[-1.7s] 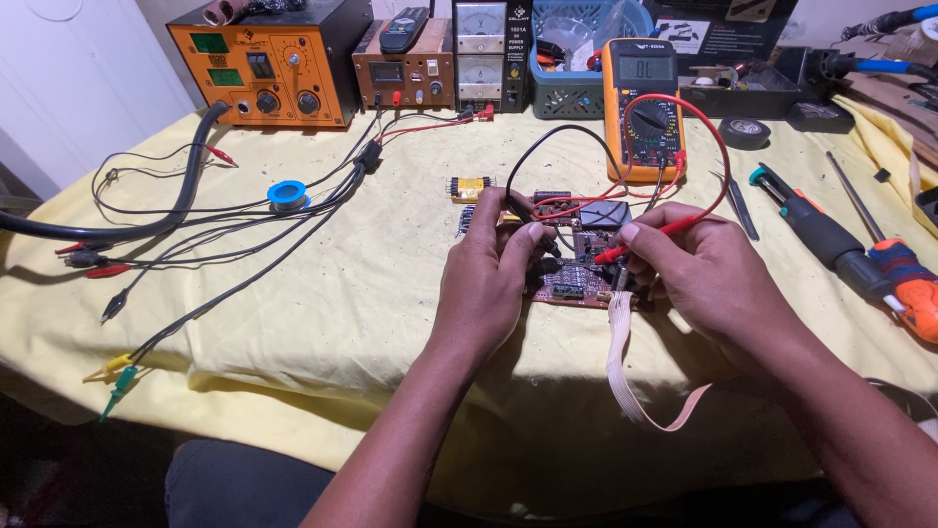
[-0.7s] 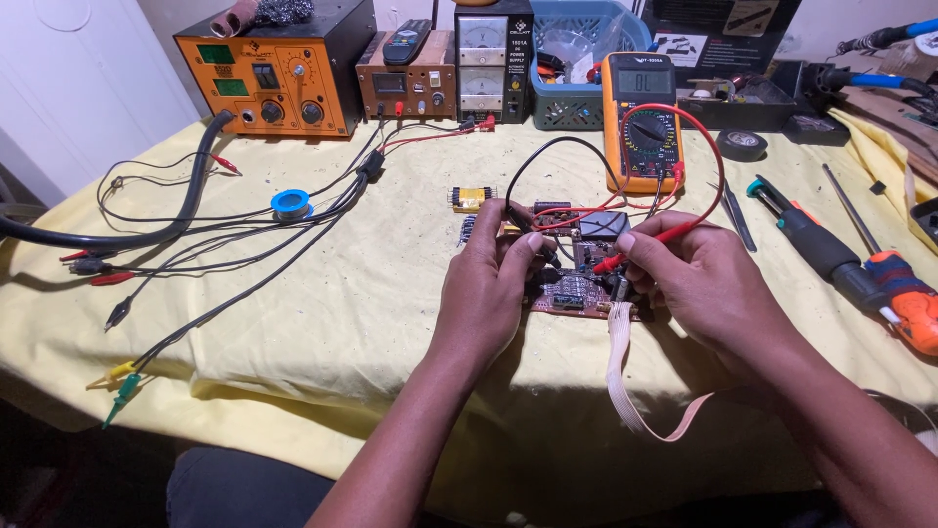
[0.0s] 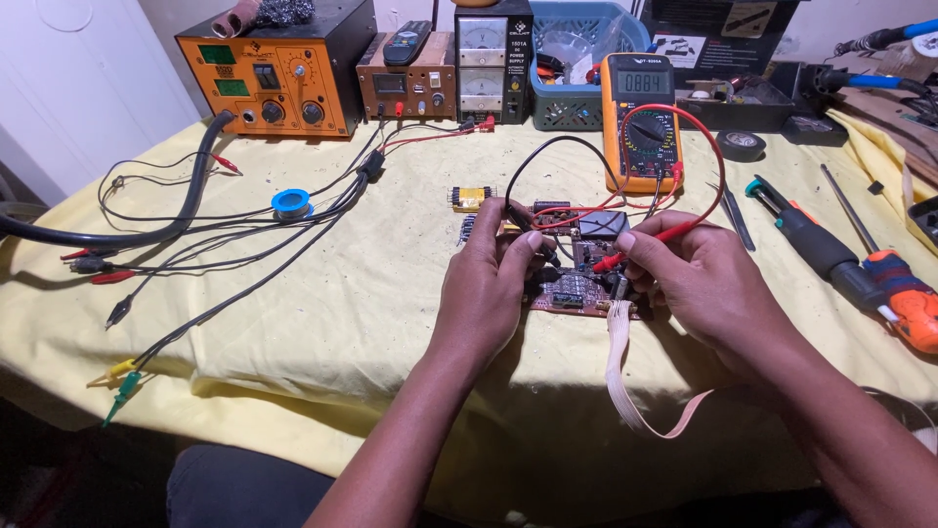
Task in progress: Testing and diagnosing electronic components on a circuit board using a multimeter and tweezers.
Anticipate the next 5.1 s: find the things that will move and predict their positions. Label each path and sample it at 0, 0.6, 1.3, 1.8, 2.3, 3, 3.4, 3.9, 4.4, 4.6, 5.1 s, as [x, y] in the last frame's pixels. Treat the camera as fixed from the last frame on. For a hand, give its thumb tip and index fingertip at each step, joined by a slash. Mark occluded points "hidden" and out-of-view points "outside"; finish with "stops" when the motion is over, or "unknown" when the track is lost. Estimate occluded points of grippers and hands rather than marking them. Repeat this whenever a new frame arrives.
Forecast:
red multimeter probe: [632, 254] [632, 253] [631, 254] [633, 253] [633, 249] [596, 266] stops
black multimeter probe: [526, 230] [526, 230] [526, 230] [526, 229] [508, 216] [490, 220] stops
left hand: [533, 232]/[532, 227] [533, 232]/[532, 227] [534, 232]/[534, 227] [533, 232]/[532, 227] [519, 220]/[514, 210] [500, 229]/[501, 231] [503, 230]/[502, 228] [505, 232]/[505, 229] [507, 240]/[507, 221] stops
right hand: [623, 235]/[623, 251] [622, 236]/[624, 251] [623, 237]/[624, 252] [623, 237]/[623, 248] [624, 232]/[626, 249] [587, 255]/[586, 266] [581, 259]/[582, 274] [578, 263]/[575, 271] [576, 269]/[571, 263] stops

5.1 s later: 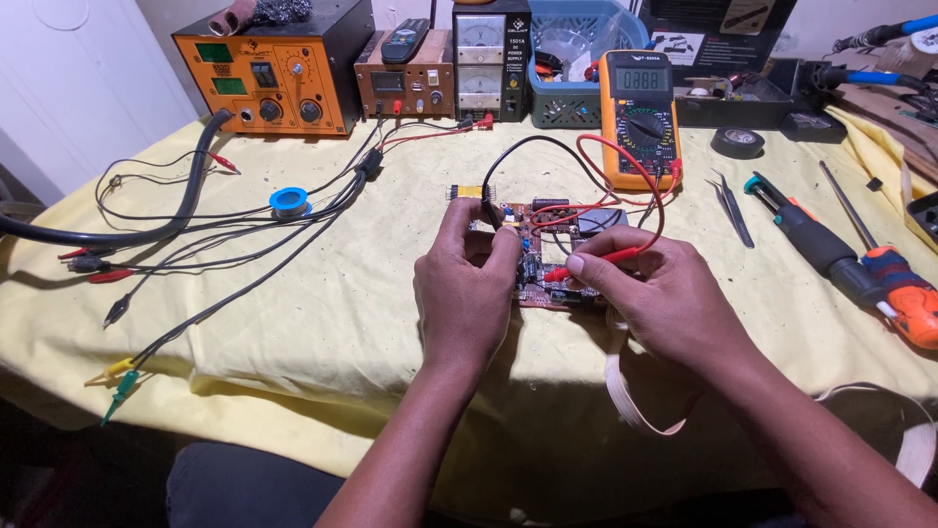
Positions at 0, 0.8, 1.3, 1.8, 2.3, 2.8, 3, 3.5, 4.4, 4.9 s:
left hand: [501, 237]/[503, 216] [505, 237]/[507, 218] [505, 236]/[509, 218] [507, 229]/[510, 210] [518, 233]/[523, 212] [519, 233]/[526, 213] [523, 234]/[527, 214] [521, 236]/[528, 214] [519, 225]/[521, 203] [519, 226]/[522, 206]

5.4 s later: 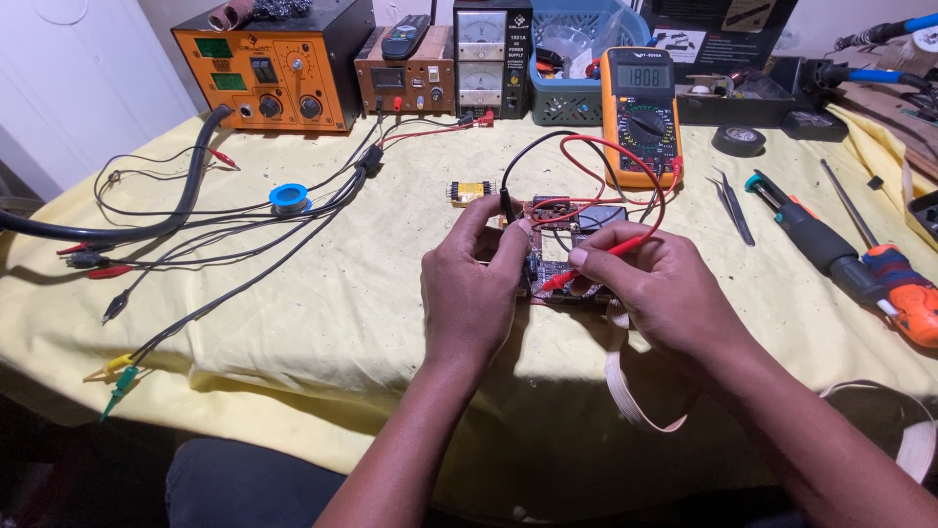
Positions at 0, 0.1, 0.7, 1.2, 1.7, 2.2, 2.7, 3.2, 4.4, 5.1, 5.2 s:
red multimeter probe: [588, 263] [588, 263] [605, 253] [581, 244] [573, 248] [572, 249] [571, 249] [573, 250] [572, 248] [598, 207] [594, 209]
black multimeter probe: [507, 210] [508, 210] [490, 203] [485, 202] [490, 202] [490, 203] [489, 203] [491, 204] [492, 202] [498, 174] [502, 180]
left hand: [519, 223]/[523, 203] [519, 224]/[523, 203] [503, 218]/[505, 195] [495, 216]/[497, 193] [500, 219]/[504, 197] [500, 220]/[504, 198] [500, 219]/[504, 197] [502, 218]/[505, 196] [502, 219]/[504, 197] [509, 186]/[512, 169] [513, 191]/[516, 175]
right hand: [572, 262]/[565, 263] [573, 262]/[567, 262] [588, 244]/[582, 250] [559, 241]/[556, 247] [550, 246]/[546, 251] [552, 245]/[549, 248] [550, 245]/[549, 247] [551, 245]/[548, 247] [549, 247]/[546, 248] [592, 188]/[575, 205] [588, 191]/[572, 209]

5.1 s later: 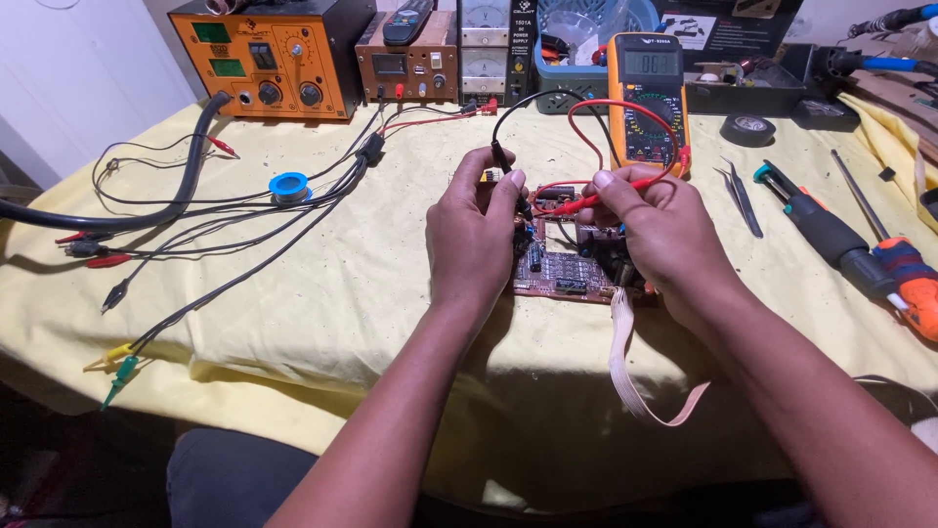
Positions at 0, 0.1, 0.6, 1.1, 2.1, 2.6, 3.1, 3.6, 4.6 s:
black multimeter probe: [503, 163] [506, 168] [519, 180] [516, 180] [507, 171] [508, 164] [502, 164] stops
left hand: [513, 175]/[516, 157] [518, 180]/[520, 163] [527, 187]/[531, 176] [524, 188]/[529, 175] [515, 181]/[519, 166] [519, 172]/[520, 161] [514, 172]/[516, 163] [512, 173]/[512, 163] [511, 172]/[512, 174]
right hand: [598, 177]/[580, 194] [594, 180]/[577, 199] [586, 191]/[573, 204] [585, 189]/[569, 201] [593, 188]/[577, 204] [591, 195]/[577, 208] [584, 194]/[571, 208] [587, 194]/[575, 205] [597, 182]/[585, 199]

